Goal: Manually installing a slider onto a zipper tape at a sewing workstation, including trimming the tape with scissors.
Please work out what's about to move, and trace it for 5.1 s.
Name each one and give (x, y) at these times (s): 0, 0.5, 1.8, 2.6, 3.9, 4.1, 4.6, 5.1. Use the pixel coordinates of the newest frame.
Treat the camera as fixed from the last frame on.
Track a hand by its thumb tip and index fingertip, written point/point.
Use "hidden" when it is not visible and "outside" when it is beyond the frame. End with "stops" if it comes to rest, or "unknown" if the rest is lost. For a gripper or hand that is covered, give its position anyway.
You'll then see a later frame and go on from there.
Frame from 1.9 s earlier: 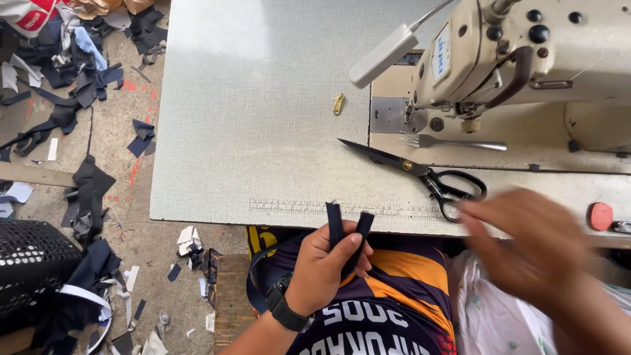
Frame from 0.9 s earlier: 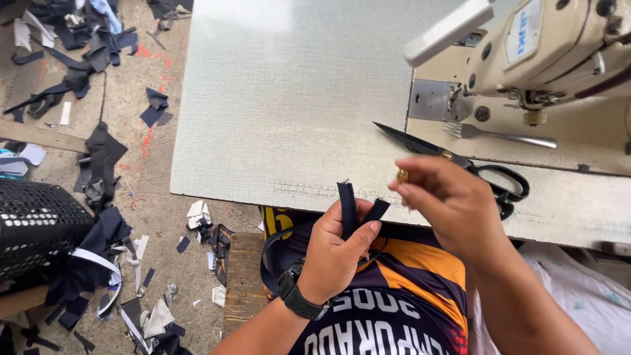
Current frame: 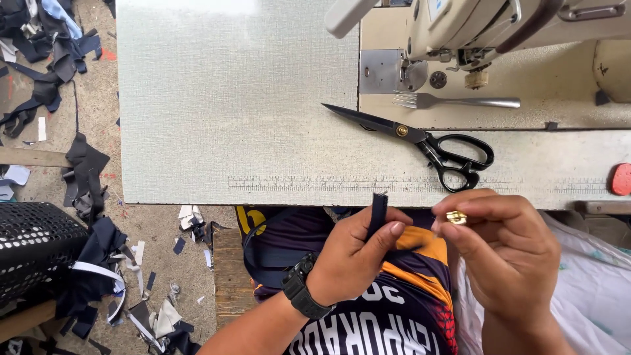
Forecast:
navy zipper tape: (378, 217) (401, 232) (402, 238) (401, 246) (395, 233) (387, 228) (365, 219) (378, 237)
gold zipper slider: (456, 217) (443, 216) (426, 243) (426, 248) (511, 121) stops
left hand: (397, 222)/(404, 229) (400, 239)/(401, 239) (399, 246)/(399, 244) (399, 247)/(402, 246) (392, 261)/(396, 268) (378, 259)/(376, 268) (365, 252)/(376, 252) (376, 253)/(372, 262)
right hand: (445, 226)/(464, 212) (443, 231)/(451, 213) (420, 252)/(430, 236) (420, 253)/(430, 243) (404, 219)/(401, 193) (407, 238)/(406, 208) (382, 226)/(368, 222) (383, 230)/(383, 226)

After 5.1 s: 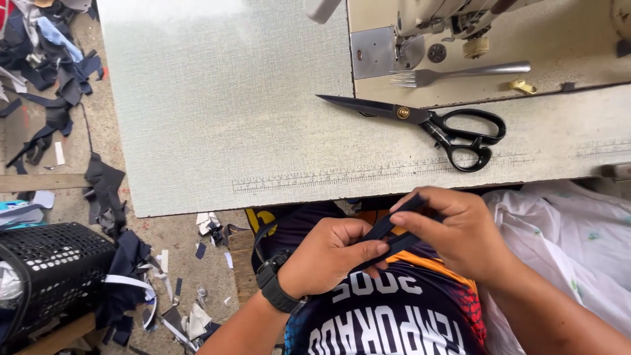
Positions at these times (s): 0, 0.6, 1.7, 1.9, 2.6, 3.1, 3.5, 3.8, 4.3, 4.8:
navy zipper tape: (386, 227) (362, 204) (347, 201) (350, 199) (356, 207) (362, 205) (370, 211) (369, 211) (373, 235) (358, 205)
black tailor scissors: (416, 115) (413, 119) (449, 240) (452, 242) (447, 254) (449, 255) (451, 256) (459, 255) (458, 259) (566, 161)
left hand: (386, 244)/(384, 253) (382, 225)/(381, 219) (371, 212)/(374, 219) (366, 206)/(373, 215) (375, 217)/(368, 236) (367, 213)/(369, 236) (372, 219)/(370, 244) (372, 219)/(366, 247) (372, 217)/(374, 233) (356, 192)/(365, 203)
right hand: (391, 219)/(391, 216) (460, 152)/(445, 127) (465, 314)/(453, 244) (463, 315)/(447, 246) (454, 322)/(447, 261) (461, 322)/(441, 260) (469, 324)/(451, 264) (479, 325)/(467, 257) (473, 326)/(457, 267) (536, 229)/(563, 175)

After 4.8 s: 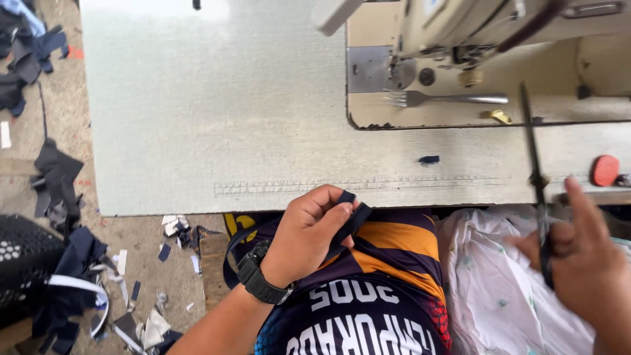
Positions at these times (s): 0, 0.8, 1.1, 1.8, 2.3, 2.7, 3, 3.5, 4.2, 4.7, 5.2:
navy zipper tape: (351, 217) (368, 195) (367, 198) (375, 226) (388, 235) (384, 233) (380, 232) (393, 225) (391, 227) (392, 230) (395, 232)
gold zipper slider: (500, 116) (509, 120) (443, 173) (421, 208) (408, 227) (414, 219) (426, 211) (418, 212) (406, 222) (405, 227) (407, 227)
black tailor scissors: (538, 187) (573, 108) stops
left hand: (350, 204)/(359, 215) (379, 199)/(381, 200) (386, 205)/(388, 201) (396, 231)/(402, 223) (406, 239)/(373, 260) (401, 235)/(378, 259) (394, 239)/(409, 234) (395, 232)/(391, 234) (392, 231)/(391, 234) (392, 234)/(391, 236) (396, 235)/(401, 234)
right hand: (509, 248)/(534, 200) (498, 122)/(499, 117) (443, 180)/(434, 165) (427, 220)/(425, 201) (422, 230)/(416, 223) (423, 228)/(417, 209) (427, 223)/(436, 210) (427, 220)/(426, 204) (412, 236)/(415, 221) (411, 235)/(412, 221) (411, 236)/(416, 225)

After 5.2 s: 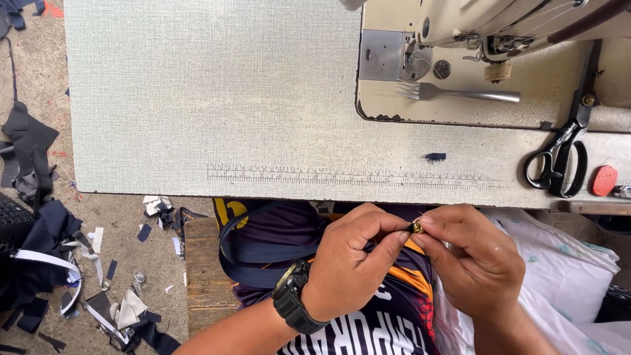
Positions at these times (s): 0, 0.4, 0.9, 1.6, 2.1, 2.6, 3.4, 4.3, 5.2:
navy zipper tape: (402, 231) (401, 233) (403, 234) (405, 236) (395, 247) (399, 247) (407, 251) (412, 262) (400, 257)
gold zipper slider: (417, 227) (416, 228) (413, 238) (413, 239) (407, 240) (383, 228) (396, 253) (403, 266) (414, 256)
left hand: (404, 234)/(409, 233) (401, 236)/(399, 240) (400, 238)/(400, 238) (406, 239)/(407, 231) (398, 231)/(396, 224) (377, 217)/(382, 218) (392, 246)/(392, 242) (398, 262)/(402, 254) (414, 266)/(415, 251)
right hand: (418, 235)/(425, 225) (415, 240)/(424, 223) (415, 246)/(422, 232) (411, 249)/(417, 231) (430, 264)/(419, 251) (425, 255)/(432, 251) (412, 263)/(416, 252) (418, 267)/(416, 259) (425, 261)/(428, 254)

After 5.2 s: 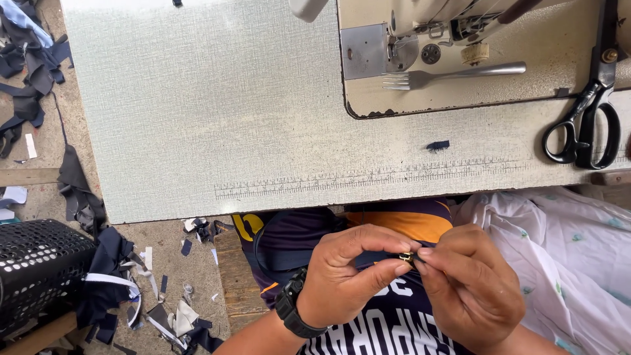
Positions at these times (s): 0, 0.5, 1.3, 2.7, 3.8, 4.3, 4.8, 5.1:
navy zipper tape: (394, 258) (406, 260) (399, 263) (408, 248) (373, 227) (364, 225) (362, 223) (371, 223)
gold zipper slider: (406, 257) (407, 262) (407, 262) (397, 239) (361, 203) (347, 198) (345, 198) (358, 201)
silver metal fork: (454, 75) (454, 75) (454, 75) (454, 75) (436, 77) (409, 94) (423, 162) (402, 215)
left hand: (407, 268)/(407, 252) (409, 268)/(408, 254) (408, 270)/(406, 256) (394, 243)/(393, 234) (361, 208)/(356, 206) (344, 203)/(339, 201) (344, 203)/(339, 204) (356, 207)/(352, 203)
right hand: (423, 260)/(425, 253) (422, 262)/(423, 253) (420, 263)/(421, 256) (417, 244)/(414, 243) (432, 97)/(434, 70) (417, 103)/(413, 86) (435, 174)/(432, 170) (405, 233)/(407, 219)

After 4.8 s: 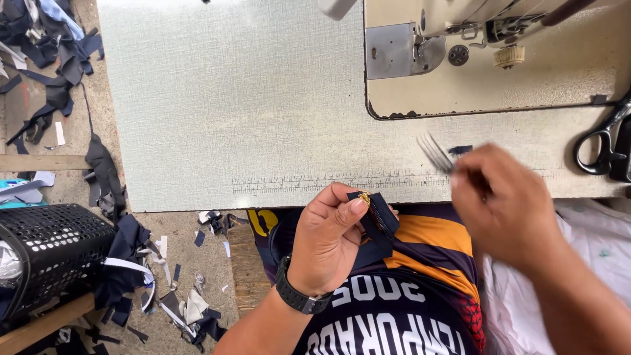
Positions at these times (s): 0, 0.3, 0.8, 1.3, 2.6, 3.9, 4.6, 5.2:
navy zipper tape: (380, 225) (388, 225) (386, 233) (380, 237) (368, 210) (366, 213) (360, 213) (355, 213)
gold zipper slider: (364, 198) (376, 202) (382, 215) (382, 216) (362, 186) (363, 181) (358, 187) (353, 193)
silver metal fork: (446, 166) (423, 219) (417, 233) (413, 235) (382, 197) (380, 189) (368, 198) (371, 199)
left hand: (362, 203)/(357, 204) (374, 208)/(371, 204) (378, 221)/(379, 211) (379, 223)/(380, 214) (358, 190)/(372, 179) (359, 187)/(371, 174) (346, 179)/(360, 201) (340, 180)/(371, 194)
right hand: (458, 179)/(455, 174) (424, 237)/(425, 223) (429, 245)/(431, 248) (423, 247)/(431, 256) (377, 212)/(399, 232) (374, 208)/(395, 228) (364, 218)/(382, 233) (366, 215)/(383, 231)

